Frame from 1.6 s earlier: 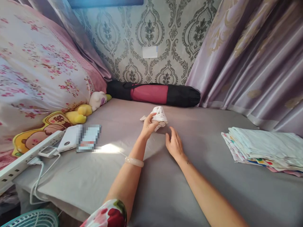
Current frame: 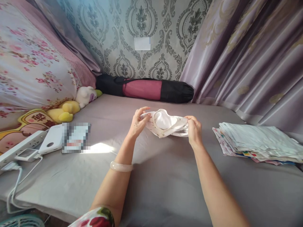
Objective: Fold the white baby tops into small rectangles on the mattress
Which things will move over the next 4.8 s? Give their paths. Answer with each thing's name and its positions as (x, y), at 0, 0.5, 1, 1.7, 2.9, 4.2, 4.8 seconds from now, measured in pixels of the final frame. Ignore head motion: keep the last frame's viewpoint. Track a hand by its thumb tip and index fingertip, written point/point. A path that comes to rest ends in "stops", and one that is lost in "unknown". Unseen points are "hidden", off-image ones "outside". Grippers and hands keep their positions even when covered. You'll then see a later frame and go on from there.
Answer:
white patterned baby top: (167, 125) (170, 125) (172, 126) (167, 127) (162, 112) (160, 116) (167, 108)
left hand: (150, 114)/(150, 110) (147, 115)/(149, 110) (149, 115)/(151, 110) (143, 111)/(143, 110) unknown
right hand: (188, 120)/(183, 120) (193, 118)/(191, 115) (196, 118)/(195, 115) (196, 117)/(192, 115) (192, 93)/(193, 97) (194, 88)/(194, 93) (198, 87)/(193, 89)

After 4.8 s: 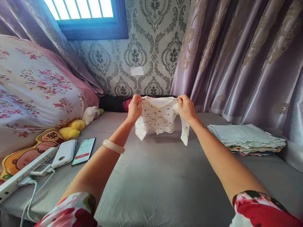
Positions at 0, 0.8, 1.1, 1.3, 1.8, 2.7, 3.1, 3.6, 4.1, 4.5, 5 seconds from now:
white patterned baby top: (159, 116) (152, 144) (154, 149) (155, 150) (155, 154) (155, 146) (155, 144) stops
left hand: (142, 99)/(142, 101) (138, 112)/(137, 114) (143, 125)/(144, 125) (142, 128)/(145, 127) (147, 130)/(147, 131) (146, 126)/(148, 125) (143, 124)/(140, 128) (135, 134)/(132, 137) (125, 137)/(126, 137) (120, 130)/(123, 127) (120, 132)/(120, 129)
right hand: (179, 99)/(176, 101) (175, 113)/(175, 116) (172, 127)/(171, 127) (171, 129)/(169, 129) (167, 131)/(166, 131) (165, 127)/(164, 128) (170, 127)/(169, 127) (178, 145)/(181, 145) (185, 144)/(186, 145) (194, 130)/(191, 129) (196, 134)/(195, 134)

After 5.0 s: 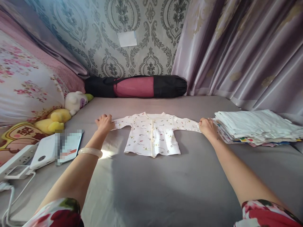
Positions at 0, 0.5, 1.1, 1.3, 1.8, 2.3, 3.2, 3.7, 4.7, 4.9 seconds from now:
right hand: (201, 123)/(199, 122) (177, 140)/(179, 144) (175, 142)/(177, 141) (175, 143)/(173, 138) (178, 137)/(175, 138) (178, 130)/(173, 131) (159, 137)/(160, 128) (156, 144)/(157, 133) (158, 123)/(161, 118) (163, 117)/(162, 115)

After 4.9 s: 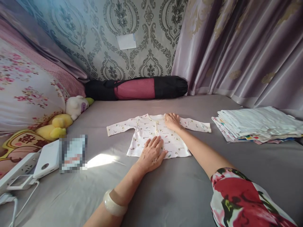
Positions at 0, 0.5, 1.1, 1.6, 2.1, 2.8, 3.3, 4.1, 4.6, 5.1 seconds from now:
left hand: (166, 151)/(163, 142) (163, 148)/(160, 137) (163, 146)/(154, 133) (160, 143)/(152, 133) (155, 140)/(146, 131) (162, 147)/(161, 138) (164, 134)/(161, 137) (178, 125)/(178, 120) (179, 127)/(178, 119) (182, 128)/(178, 118)
right hand: (166, 117)/(165, 116) (167, 114)/(165, 115) (156, 115)/(155, 117) (153, 113)/(152, 115) (147, 114)/(146, 115) (181, 120)/(179, 117) (200, 125)/(197, 121) (206, 123)/(210, 126) (210, 122)/(211, 120) (210, 109)/(212, 112)

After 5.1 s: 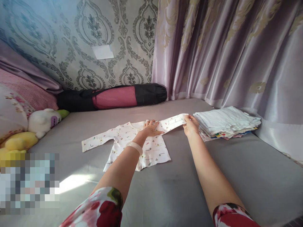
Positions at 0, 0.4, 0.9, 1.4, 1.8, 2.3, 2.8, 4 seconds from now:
left hand: (163, 133)/(159, 123) (164, 133)/(160, 123) (141, 127)/(140, 122) (131, 135)/(132, 125) (131, 135)/(132, 124) (133, 133)/(135, 127) (135, 135)/(137, 130) (135, 135)/(136, 130)
right hand: (184, 112)/(187, 115) (168, 108)/(171, 108) (154, 111)/(154, 110) (139, 122)/(139, 120) (136, 126)/(136, 124) (139, 129)/(137, 124) (139, 131)/(143, 125) (149, 127)/(153, 121)

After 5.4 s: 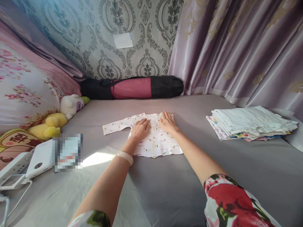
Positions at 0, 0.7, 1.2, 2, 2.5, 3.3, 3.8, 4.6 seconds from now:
left hand: (149, 125)/(150, 121) (149, 127)/(147, 121) (145, 134)/(140, 128) (144, 134)/(140, 128) (116, 127)/(118, 125) (110, 130)/(106, 132) (105, 123)/(103, 124) (122, 109)/(122, 105)
right hand: (160, 118)/(163, 113) (157, 120)/(159, 114) (145, 123)/(147, 117) (138, 120)/(139, 115) (135, 119)/(137, 114) (136, 117)/(135, 115) (133, 121)/(134, 117) (150, 109)/(145, 111)

